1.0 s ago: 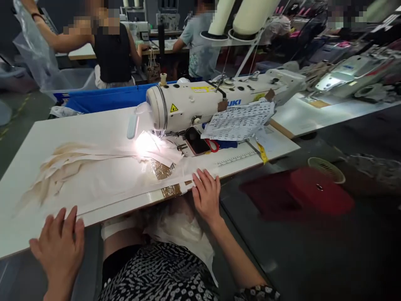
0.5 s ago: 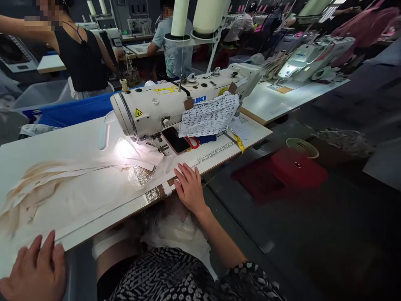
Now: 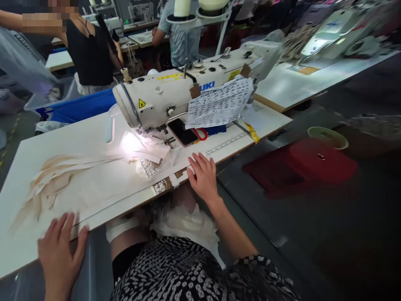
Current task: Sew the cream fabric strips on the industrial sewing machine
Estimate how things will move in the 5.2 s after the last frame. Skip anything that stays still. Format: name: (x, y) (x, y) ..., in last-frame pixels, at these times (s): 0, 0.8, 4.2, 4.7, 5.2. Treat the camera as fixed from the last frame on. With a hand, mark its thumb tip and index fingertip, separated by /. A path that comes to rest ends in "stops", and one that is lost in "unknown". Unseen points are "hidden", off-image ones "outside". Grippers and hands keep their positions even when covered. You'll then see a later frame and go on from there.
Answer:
cream fabric strip: (135, 191) (126, 224) stops
cream fabric strip: hidden hidden (129, 188) (129, 197) (130, 195)
left hand: (89, 227)/(82, 210) (106, 240)/(106, 231) (78, 229)/(74, 216) unknown
right hand: (189, 168)/(187, 159) (168, 222)/(173, 223) unknown

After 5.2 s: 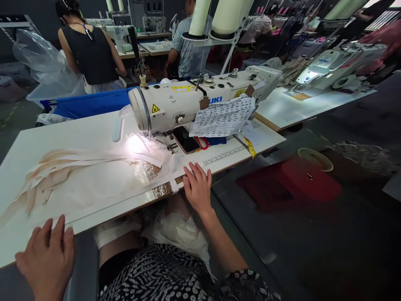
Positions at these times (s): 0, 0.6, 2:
cream fabric strip: (128, 197) (132, 186) (112, 161)
left hand: (73, 232)/(67, 213) (56, 223)/(58, 223) (42, 187)/(42, 177)
right hand: (185, 177)/(182, 169) (183, 176)/(187, 174) (158, 163)/(156, 160)

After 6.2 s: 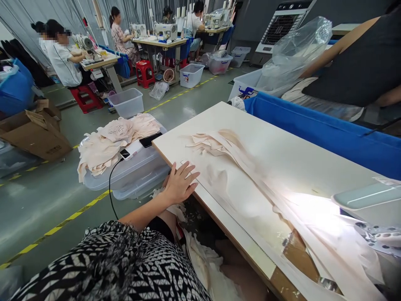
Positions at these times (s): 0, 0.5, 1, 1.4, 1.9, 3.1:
cream fabric strip: (241, 219) (263, 234) (248, 223) (257, 230) (262, 233) (184, 208)
left hand: (196, 184)/(200, 174) (195, 183)/(201, 174) (194, 185)/(204, 175) (195, 185)/(207, 175) (199, 187)/(207, 176) (152, 176)/(150, 174)

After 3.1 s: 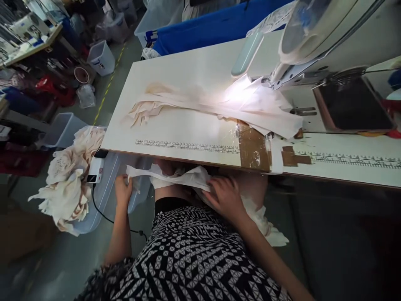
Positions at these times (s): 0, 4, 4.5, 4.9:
cream fabric strip: hidden (199, 139) (216, 142) (208, 145)
left hand: (130, 177)/(127, 177) (158, 151)/(157, 141) stops

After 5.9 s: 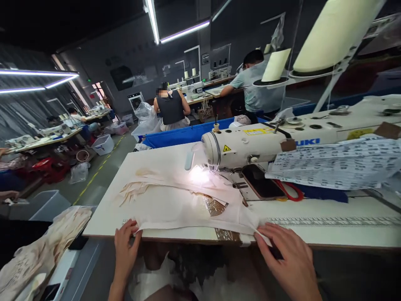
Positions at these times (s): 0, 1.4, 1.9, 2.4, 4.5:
cream fabric strip: (194, 215) (180, 185) (180, 185) (180, 185) hidden
left hand: (137, 230)/(137, 230) outside outside outside outside
right hand: (259, 234)/(257, 232) outside outside outside outside

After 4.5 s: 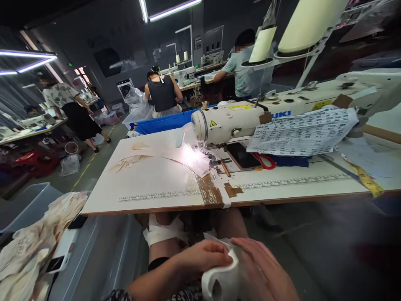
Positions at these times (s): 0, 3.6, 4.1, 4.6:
cream fabric strip: (222, 272) (182, 190) (184, 192) (187, 189)
right hand: (242, 257)/(233, 247) (243, 199)/(240, 187) (251, 194)/(247, 185) (260, 193)/(257, 184)

